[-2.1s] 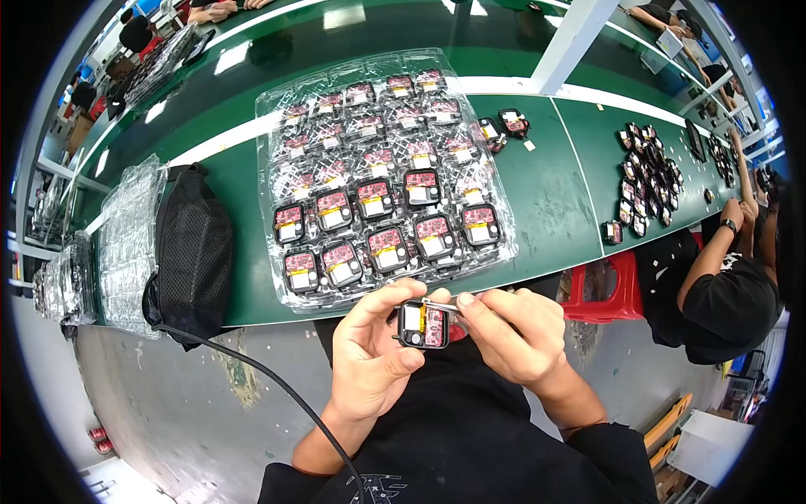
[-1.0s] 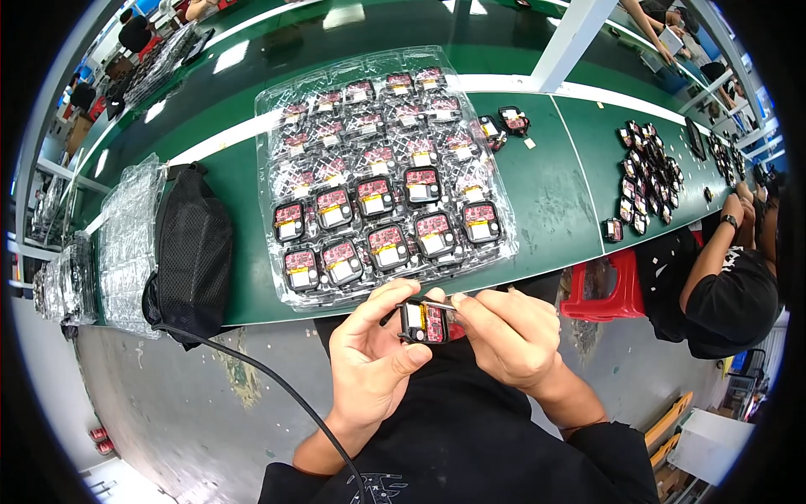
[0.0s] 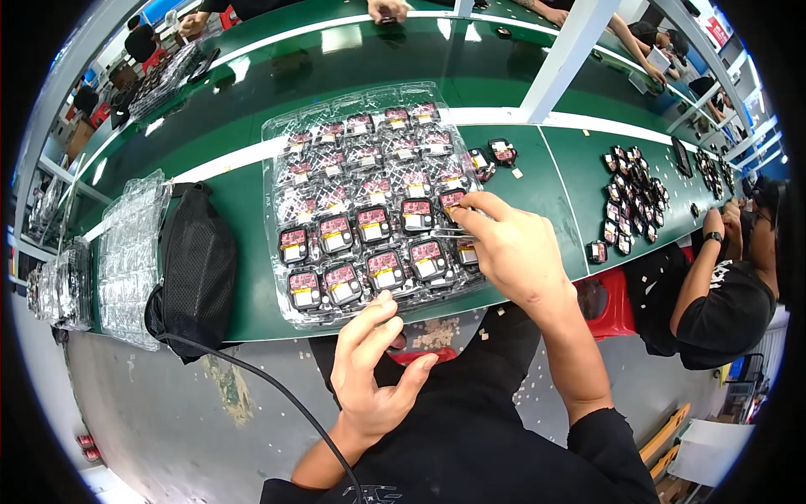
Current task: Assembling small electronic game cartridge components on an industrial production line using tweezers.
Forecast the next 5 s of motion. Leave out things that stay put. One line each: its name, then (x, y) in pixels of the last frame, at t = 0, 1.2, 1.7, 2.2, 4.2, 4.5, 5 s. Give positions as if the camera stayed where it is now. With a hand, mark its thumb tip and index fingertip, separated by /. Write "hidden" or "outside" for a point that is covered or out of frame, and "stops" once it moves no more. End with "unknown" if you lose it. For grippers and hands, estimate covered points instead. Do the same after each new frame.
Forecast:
metal tweezers: (451, 233) (473, 247) (471, 247) (468, 249) (444, 327) (439, 317) (436, 318)
black module with red circuit board: (485, 171) (485, 171) (485, 171) (485, 171) (416, 335) stops
left hand: (432, 352)/(394, 320) (423, 319)/(387, 270) (429, 320)/(387, 271) (429, 325)/(389, 274) (416, 367)/(415, 298) (429, 367)/(414, 300) (432, 365)/(419, 305)
right hand: (481, 234)/(460, 211) (509, 254)/(464, 212) (509, 257)/(460, 206) (504, 255)/(464, 213) (462, 339)/(454, 316) (478, 333)/(461, 304) (477, 338)/(462, 310)

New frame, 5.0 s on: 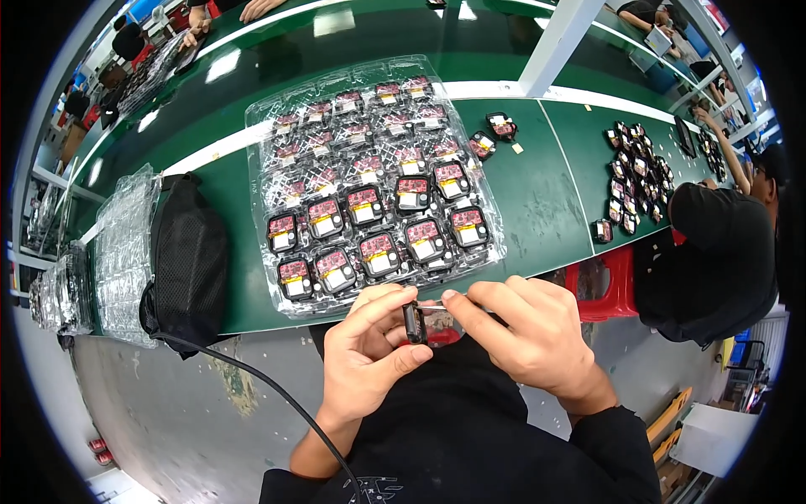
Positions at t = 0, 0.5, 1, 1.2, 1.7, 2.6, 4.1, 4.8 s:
left hand: (429, 353)/(414, 291) (419, 350)/(398, 289) (431, 351)/(407, 293) (425, 349)/(397, 288) (419, 343)/(396, 284) (426, 349)/(403, 286) (430, 346)/(401, 282) (423, 342)/(393, 280)
right hand: (477, 324)/(460, 295) (462, 313)/(447, 287) (466, 322)/(454, 294) (464, 314)/(449, 293) (466, 309)/(449, 291) (454, 314)/(451, 299) (461, 317)/(449, 294) (462, 319)/(447, 293)

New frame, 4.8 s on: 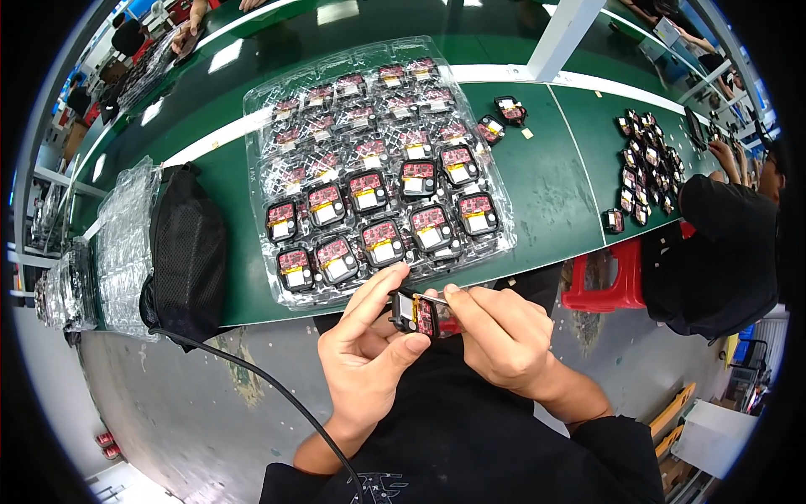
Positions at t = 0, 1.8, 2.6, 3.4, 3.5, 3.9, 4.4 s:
left hand: (428, 336)/(397, 270) (425, 345)/(394, 277) (432, 347)/(407, 277) (418, 343)/(392, 274) (421, 341)/(395, 276) (437, 350)/(400, 284) (437, 356)/(410, 288)
right hand: (470, 310)/(454, 284) (453, 317)/(447, 296) (473, 313)/(458, 291) stops

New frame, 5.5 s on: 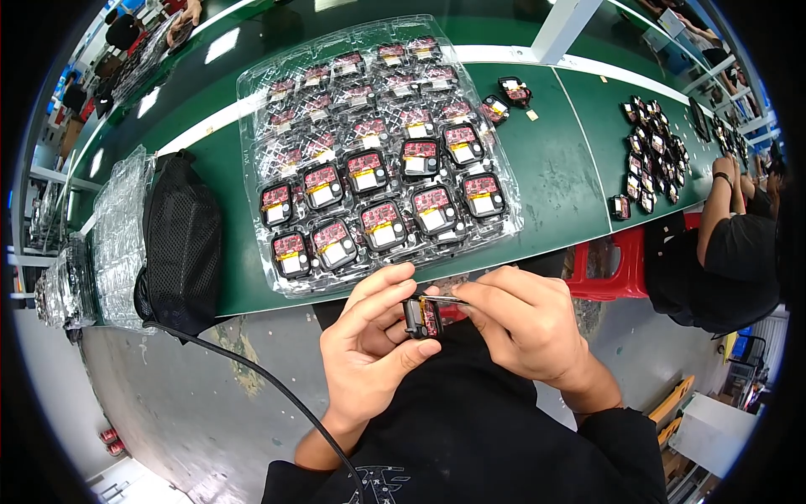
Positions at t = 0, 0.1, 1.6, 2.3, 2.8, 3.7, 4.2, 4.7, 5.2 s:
metal tweezers: (447, 300) (447, 300) (447, 301) (450, 298) (445, 302) (451, 300) (450, 300) (446, 296) (452, 264)
black module with red circuit board: (423, 318) (423, 318) (426, 319) (433, 317) (430, 314) (429, 316) (431, 315) (432, 311) (408, 325)
left hand: (435, 348)/(413, 280) (436, 346)/(415, 280) (439, 348)/(409, 278) (450, 350)/(411, 282) (443, 345)/(409, 274) (443, 347)/(417, 275) (447, 344)/(414, 281) (446, 342)/(420, 277) (440, 350)/(398, 311)
right hand: (471, 308)/(462, 290) (472, 308)/(463, 290) (477, 306)/(469, 287) (479, 307)/(471, 284) (475, 307)/(468, 289) (466, 305)/(466, 291) (465, 310)/(463, 293) (472, 305)/(465, 287) (422, 308)/(394, 270)

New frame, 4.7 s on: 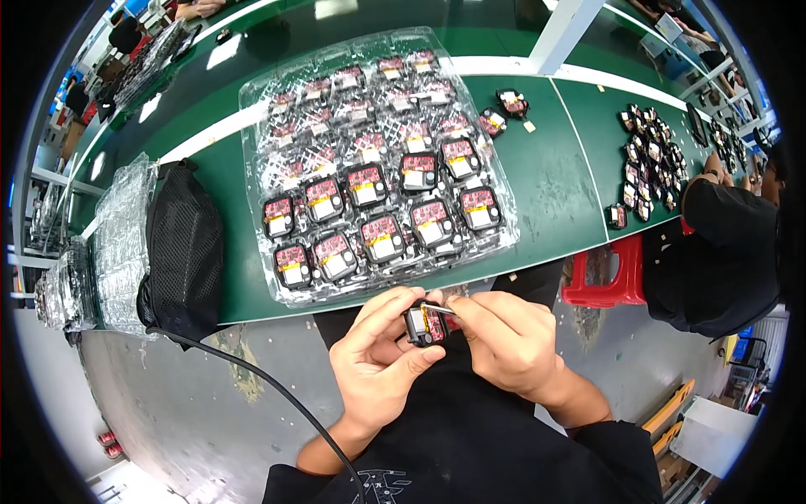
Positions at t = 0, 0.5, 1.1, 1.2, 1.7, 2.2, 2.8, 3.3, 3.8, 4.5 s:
metal tweezers: (440, 309) (443, 280) (355, 288) (346, 293) (353, 311) (391, 312) hidden hidden hidden (519, 122)
black module with red circuit board: (426, 324) (402, 337) (296, 334) (307, 335) (324, 345) (350, 338) hidden hidden hidden hidden
left hand: (440, 353)/(414, 291) (433, 361)/(392, 325) (324, 371)/(265, 296) (332, 373)/(274, 294) (362, 383)/(292, 314) (389, 373)/(316, 330) (401, 369)/(378, 336) (401, 378)/(398, 356) (448, 377)/(449, 353) (457, 348)/(459, 325)
right hand: (465, 317)/(458, 300) (415, 322)/(388, 286) (368, 299)/(344, 269) (383, 293)/(350, 277) (401, 315)/(367, 302) (374, 346)/(364, 300) unknown

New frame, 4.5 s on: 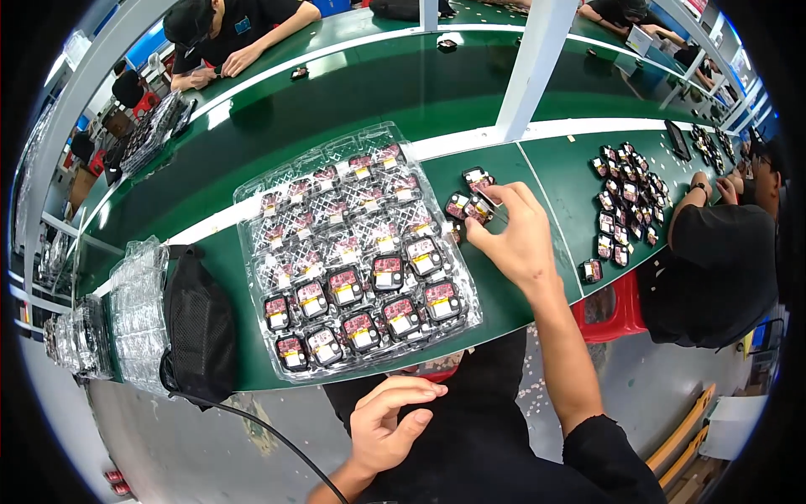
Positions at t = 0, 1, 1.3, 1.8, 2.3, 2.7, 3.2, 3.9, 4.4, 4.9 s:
metal tweezers: (486, 199) (407, 372) (406, 373) (409, 376) (404, 379) (407, 378) (399, 374) (493, 270) (492, 237) (475, 241)
black module with red circuit board: (479, 210) (379, 388) (383, 390) (382, 394) (379, 397) (381, 397) (376, 393) (269, 279) (268, 266) (271, 259)
left hand: (431, 412)/(432, 394) (360, 409)/(368, 349) (367, 414)/(372, 354) (380, 421)/(370, 364) (387, 426)/(366, 369) (392, 425)/(370, 367) (381, 420)/(364, 362) (276, 286)/(258, 280) (283, 287)/(274, 275) (281, 288)/(277, 270)
right hand: (473, 226)/(487, 195) (420, 381)/(417, 361) (424, 380)/(423, 366) (421, 379)/(423, 368) (420, 383)/(419, 373) (421, 381)/(422, 370) (415, 379)/(413, 368) (497, 277)/(499, 271) (499, 245)/(500, 241) (465, 246)/(469, 230)

